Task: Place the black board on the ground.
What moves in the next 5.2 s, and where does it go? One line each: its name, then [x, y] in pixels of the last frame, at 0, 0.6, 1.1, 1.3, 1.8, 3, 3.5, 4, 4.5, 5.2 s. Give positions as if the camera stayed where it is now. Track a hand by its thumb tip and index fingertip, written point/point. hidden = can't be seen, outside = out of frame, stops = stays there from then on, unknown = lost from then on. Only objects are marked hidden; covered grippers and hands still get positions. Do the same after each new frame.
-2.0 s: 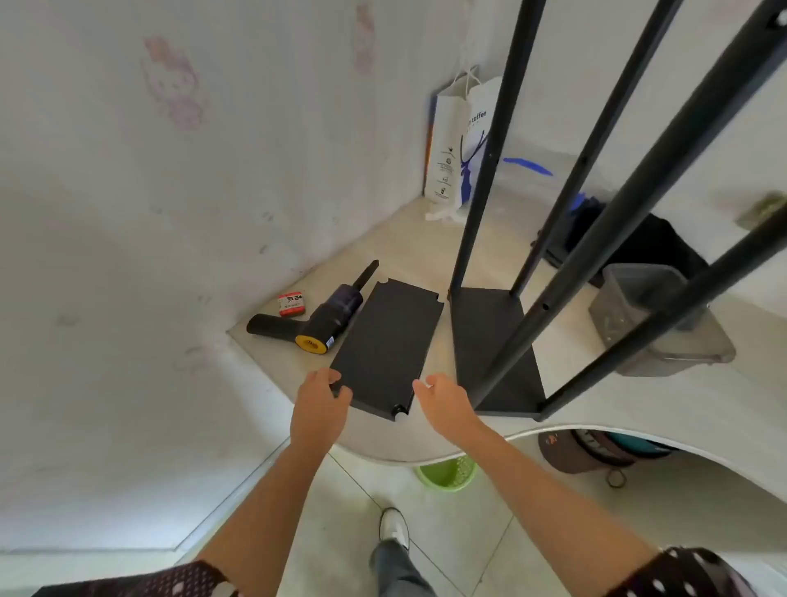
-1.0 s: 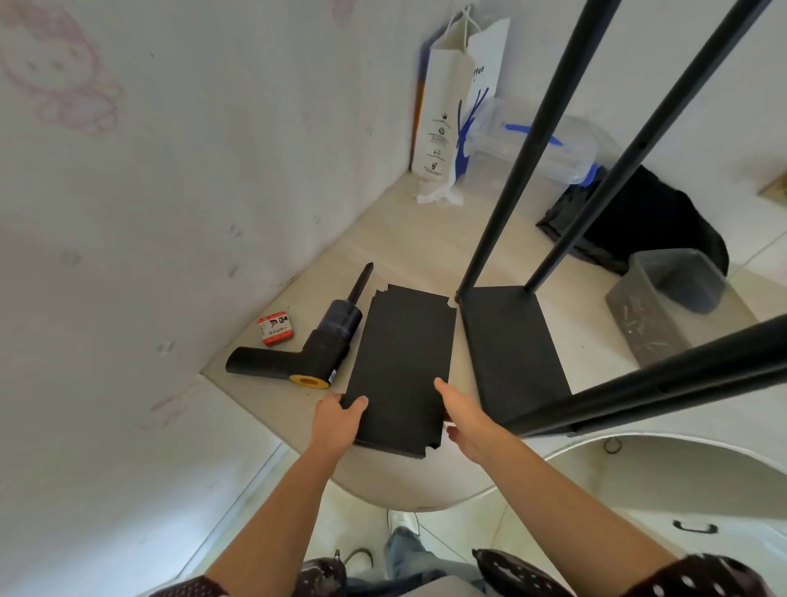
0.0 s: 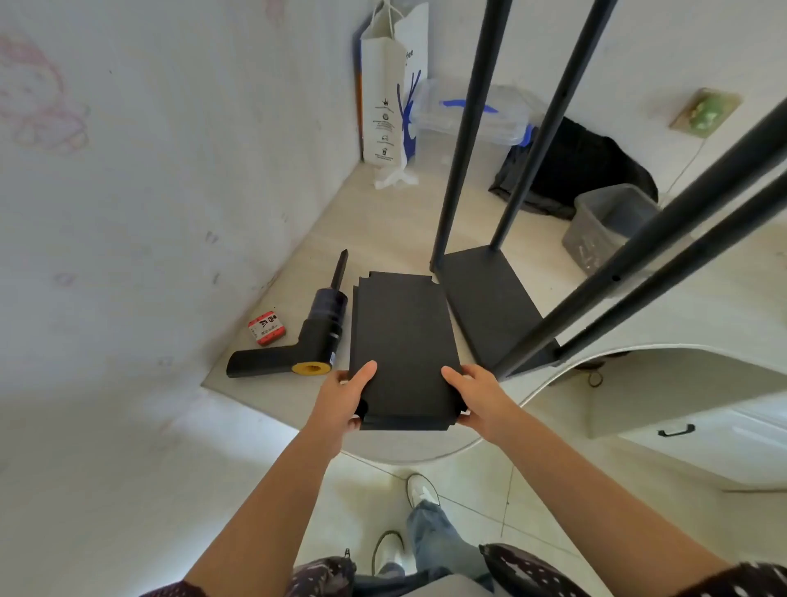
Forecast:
stack of black notched boards: [405, 350] [441, 453] [567, 550] outside outside outside outside outside outside outside
left hand: [371, 364]/[362, 378] [398, 467]/[384, 470] [529, 571]/[503, 562] outside outside outside outside outside outside outside
right hand: [443, 371]/[445, 372] [486, 492]/[489, 489] outside outside outside outside outside outside outside outside

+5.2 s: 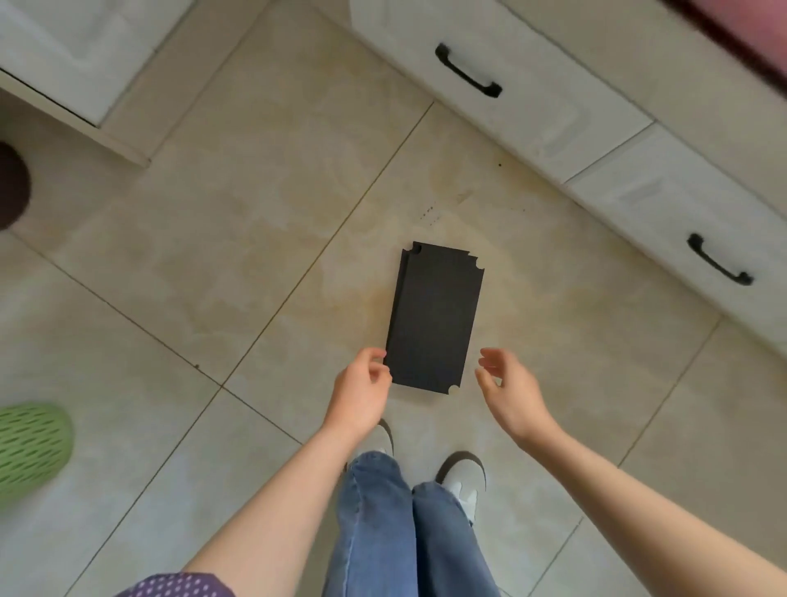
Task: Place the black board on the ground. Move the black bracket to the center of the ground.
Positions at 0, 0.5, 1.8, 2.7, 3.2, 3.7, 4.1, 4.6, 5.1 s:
left hand: [381, 369]/[385, 352] [302, 545]/[318, 485] unknown
right hand: [482, 368]/[483, 352] [417, 480]/[396, 428] unknown

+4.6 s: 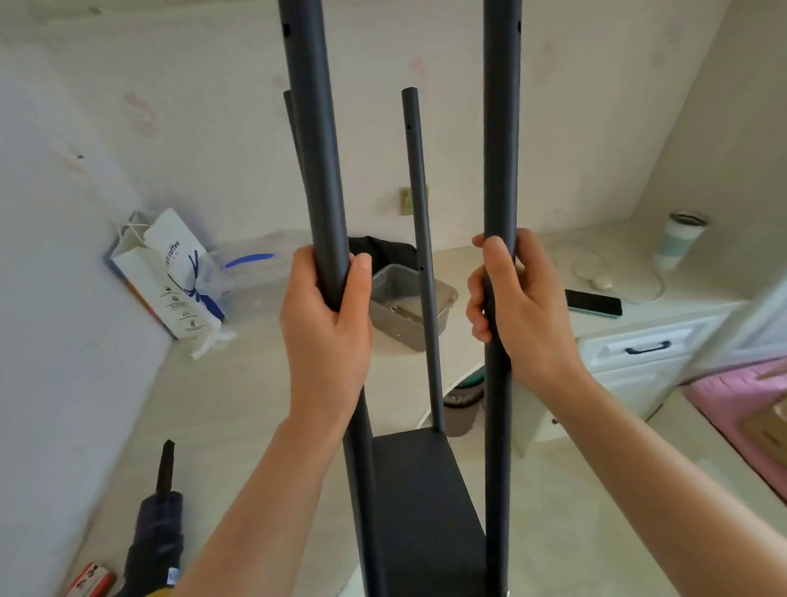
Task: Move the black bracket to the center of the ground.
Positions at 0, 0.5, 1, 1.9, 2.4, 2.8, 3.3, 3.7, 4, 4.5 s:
black four-post bracket: [425, 517] outside outside outside outside outside outside outside outside outside
left hand: [360, 252]/[353, 262] outside/[764, 364] outside unknown
right hand: [486, 238]/[474, 250] outside outside unknown

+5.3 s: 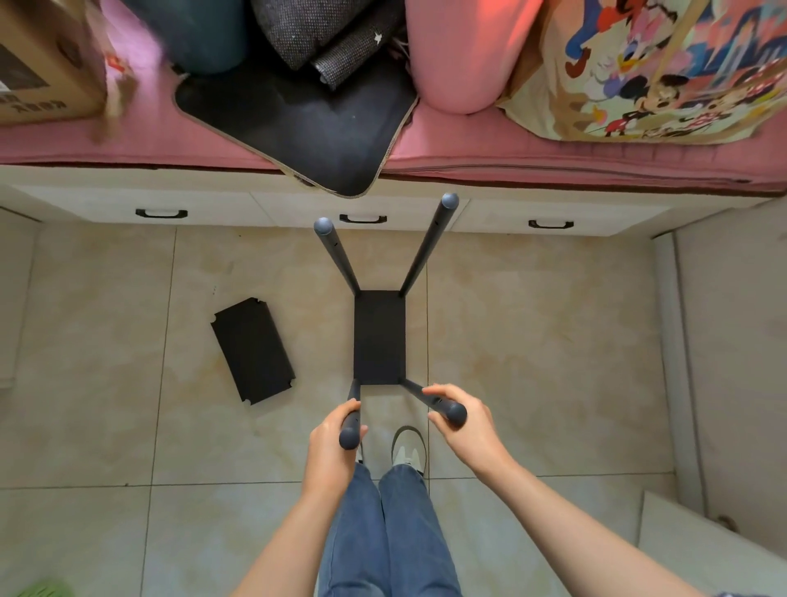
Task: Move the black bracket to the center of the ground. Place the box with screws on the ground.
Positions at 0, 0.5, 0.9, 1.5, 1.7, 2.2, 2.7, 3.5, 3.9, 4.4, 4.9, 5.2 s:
left hand: [363, 428]/[359, 406] [361, 444]/[357, 420] [277, 504]/[288, 480] outside outside outside unknown
right hand: [432, 417]/[423, 398] [444, 441]/[439, 410] [439, 464]/[424, 430] outside outside outside unknown

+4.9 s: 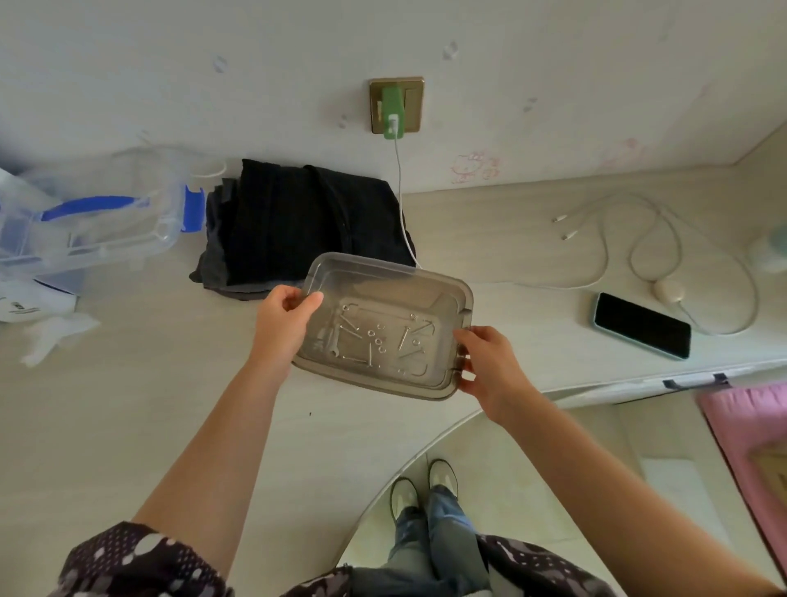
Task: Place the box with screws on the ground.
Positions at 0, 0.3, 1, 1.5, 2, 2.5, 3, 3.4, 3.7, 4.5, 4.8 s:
translucent gray box with screws: [384, 326] [443, 348] [688, 571] outside outside outside hidden hidden hidden hidden hidden
left hand: [317, 290]/[309, 294] [378, 312]/[373, 316] [646, 499]/[643, 498] outside outside outside unknown
right hand: [454, 335]/[452, 334] [529, 361]/[524, 362] outside outside outside unknown

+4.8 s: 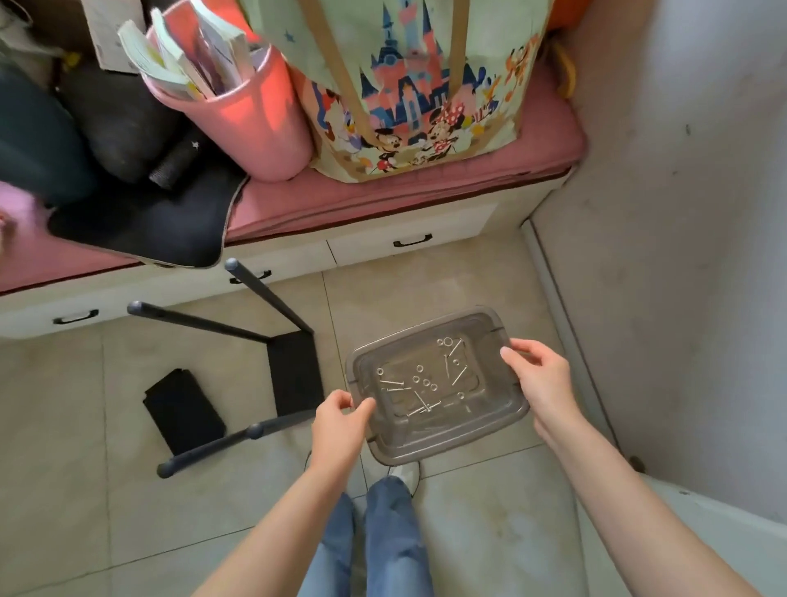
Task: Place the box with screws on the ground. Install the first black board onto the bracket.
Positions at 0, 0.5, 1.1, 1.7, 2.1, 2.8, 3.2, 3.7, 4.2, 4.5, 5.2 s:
translucent gray box with screws: [437, 385] [406, 371] [394, 373] [398, 372] [397, 371] [392, 366] [391, 364] [384, 376] stops
left hand: [370, 402]/[356, 415] [380, 411]/[364, 388] [380, 402]/[375, 398] [372, 384]/[363, 377] [371, 380]/[372, 366] [366, 374]/[366, 360] [361, 373]/[361, 360] [351, 397]/[354, 382] [301, 441]/[308, 432] [251, 450]/[247, 445] [237, 421]/[232, 419]
right hand: [503, 350]/[505, 343] [443, 344]/[437, 328] [414, 354]/[410, 337] [422, 360]/[436, 351] [419, 385]/[425, 374] [413, 374]/[418, 363] [411, 373]/[417, 362] [388, 381]/[393, 363] [322, 414]/[316, 402] [301, 426]/[296, 410] [281, 440]/[282, 434]

